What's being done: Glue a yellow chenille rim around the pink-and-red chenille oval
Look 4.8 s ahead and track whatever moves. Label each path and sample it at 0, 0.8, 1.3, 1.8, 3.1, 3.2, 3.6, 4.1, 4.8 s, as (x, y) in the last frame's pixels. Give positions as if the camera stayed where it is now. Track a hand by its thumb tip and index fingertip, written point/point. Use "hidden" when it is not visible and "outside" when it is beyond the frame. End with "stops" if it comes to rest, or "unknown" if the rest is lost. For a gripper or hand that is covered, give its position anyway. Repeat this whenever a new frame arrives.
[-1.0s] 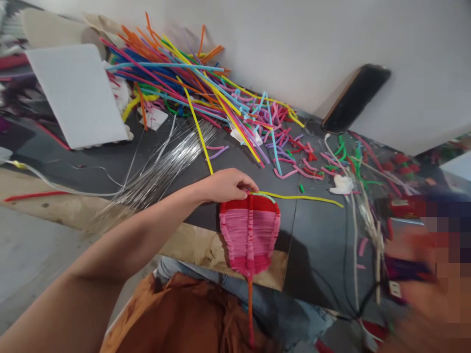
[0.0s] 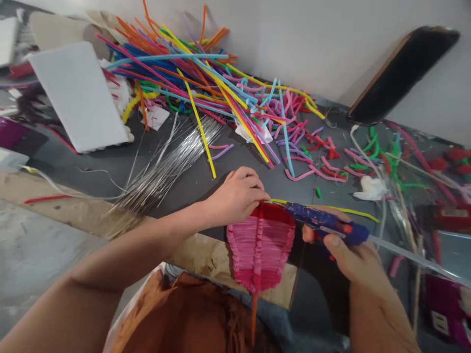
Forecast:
yellow chenille stem: (322, 207) (325, 212) (321, 212) (321, 211) (305, 209) (302, 208) (319, 210) stops
blue hot glue gun: (330, 225) (310, 221) (312, 223) (313, 226) (330, 206) (331, 204) (310, 221) stops
right hand: (325, 233)/(309, 213) (299, 228)/(304, 214) (303, 230)/(310, 219) (298, 234)/(310, 222) unknown

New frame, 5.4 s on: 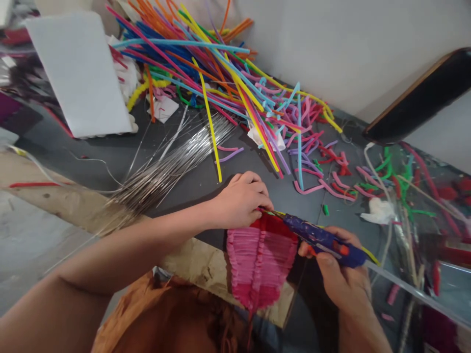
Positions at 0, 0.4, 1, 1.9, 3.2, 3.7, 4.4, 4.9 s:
yellow chenille stem: (322, 227) (303, 221) (304, 221) (373, 262) (373, 262) (282, 208) (275, 209) (316, 227)
blue hot glue gun: (327, 242) (332, 226) (377, 261) (375, 283) (392, 309) (345, 256) (318, 232) (314, 242)
left hand: (258, 211)/(271, 214) (260, 211)/(269, 210) (261, 208)/(269, 209) (368, 257)/(373, 239) outside (256, 215)/(265, 209) (258, 215)/(266, 211) (258, 214)/(265, 213)
right hand: (317, 250)/(322, 234) (358, 232)/(330, 225) (432, 285)/(403, 242) (376, 312)/(352, 274) (388, 332)/(369, 308) (347, 268)/(346, 251) (314, 241)/(325, 228) (302, 250)/(319, 236)

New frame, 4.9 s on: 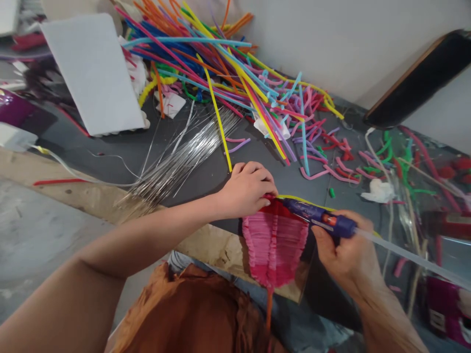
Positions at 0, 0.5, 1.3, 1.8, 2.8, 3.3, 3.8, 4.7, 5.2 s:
yellow chenille stem: (324, 208) (324, 208) (324, 210) (325, 210) (325, 210) (327, 211) (321, 209) (322, 195) (341, 210)
blue hot glue gun: (324, 219) (327, 221) (324, 225) (327, 227) (321, 224) (334, 228) (361, 230) (406, 233) (387, 221)
left hand: (267, 199)/(274, 198) (267, 199)/(274, 198) (267, 200)/(273, 199) (267, 199)/(273, 200) (268, 200)/(273, 200) (268, 199)/(273, 200) (269, 200)/(274, 197) (270, 192)/(266, 189) (287, 199)/(281, 204)
right hand: (313, 227)/(328, 214) (316, 229)/(330, 218) (312, 231)/(327, 227) (312, 230)/(324, 232) (308, 230)/(320, 226) (319, 233)/(332, 228) unknown

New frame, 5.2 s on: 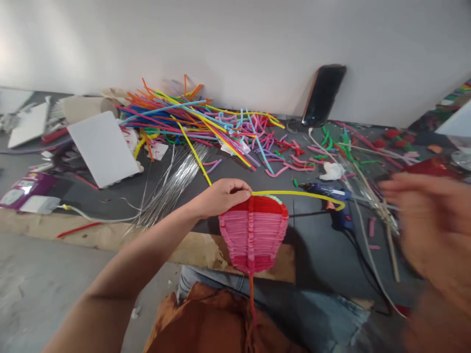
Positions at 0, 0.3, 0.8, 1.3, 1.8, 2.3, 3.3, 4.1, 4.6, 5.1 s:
pink-and-red chenille oval with orange stem: (252, 231) (261, 237) (261, 236) (261, 239) (260, 238) (264, 241) (260, 242) (261, 247) stops
yellow chenille stem: (298, 193) (339, 202) (328, 199) (343, 196) (346, 200) (271, 204) (269, 204) (279, 213) (283, 214) (291, 219)
left hand: (250, 194)/(251, 200) (260, 198)/(262, 204) (261, 201)/(264, 205) (262, 207)/(266, 206) (263, 204)/(265, 205) (263, 205)/(265, 209) (267, 208)/(271, 206) (268, 208)/(268, 214) (276, 209)/(277, 213) (278, 208)/(277, 215)

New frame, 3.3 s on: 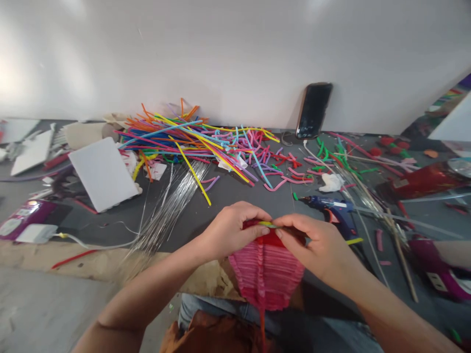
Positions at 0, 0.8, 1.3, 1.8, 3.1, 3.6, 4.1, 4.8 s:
pink-and-red chenille oval with orange stem: (263, 267) (265, 274) (264, 273) (264, 274) (249, 265) (243, 267) (245, 264) (247, 261)
yellow chenille stem: (270, 225) (281, 234) (285, 235) (293, 240) (279, 232) (276, 237) stops
left hand: (268, 229)/(273, 226) (269, 230)/(270, 235) (277, 231)/(279, 234) (279, 229)/(279, 236) (274, 203)/(278, 212) (270, 230)/(268, 234) (264, 222)/(261, 227) (266, 217)/(267, 218)
right hand: (281, 230)/(272, 227) (291, 243)/(284, 239) (294, 243)/(286, 241) (303, 251)/(294, 242) (283, 251)/(279, 237) (275, 247)/(271, 231) (282, 252)/(272, 237) (275, 245)/(269, 238)

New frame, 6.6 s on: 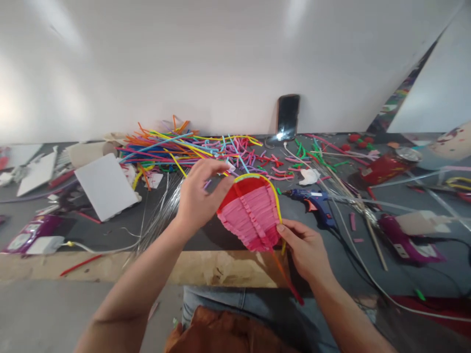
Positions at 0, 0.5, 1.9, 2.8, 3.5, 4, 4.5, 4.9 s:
pink-and-red chenille oval with orange stem: (249, 212) (246, 196) (252, 206) (253, 206) (251, 207) (254, 205) (248, 235) (248, 245)
yellow chenille stem: (278, 207) (278, 191) (286, 204) (286, 204) (282, 204) (284, 202) (273, 226) (268, 228)
left hand: (233, 180)/(231, 174) (255, 225)/(253, 215) (260, 236)/(260, 237) (260, 237)/(264, 242) (262, 234)/(265, 233) (261, 235)/(264, 237) (238, 293)/(242, 298) (232, 215)/(244, 211)
right hand: (277, 226)/(273, 221) (271, 215)/(268, 211) (290, 207)/(282, 211) (281, 216)/(276, 215) (273, 224)/(275, 229) (270, 230)/(275, 236) (268, 248)/(280, 253) (272, 253)/(282, 253)

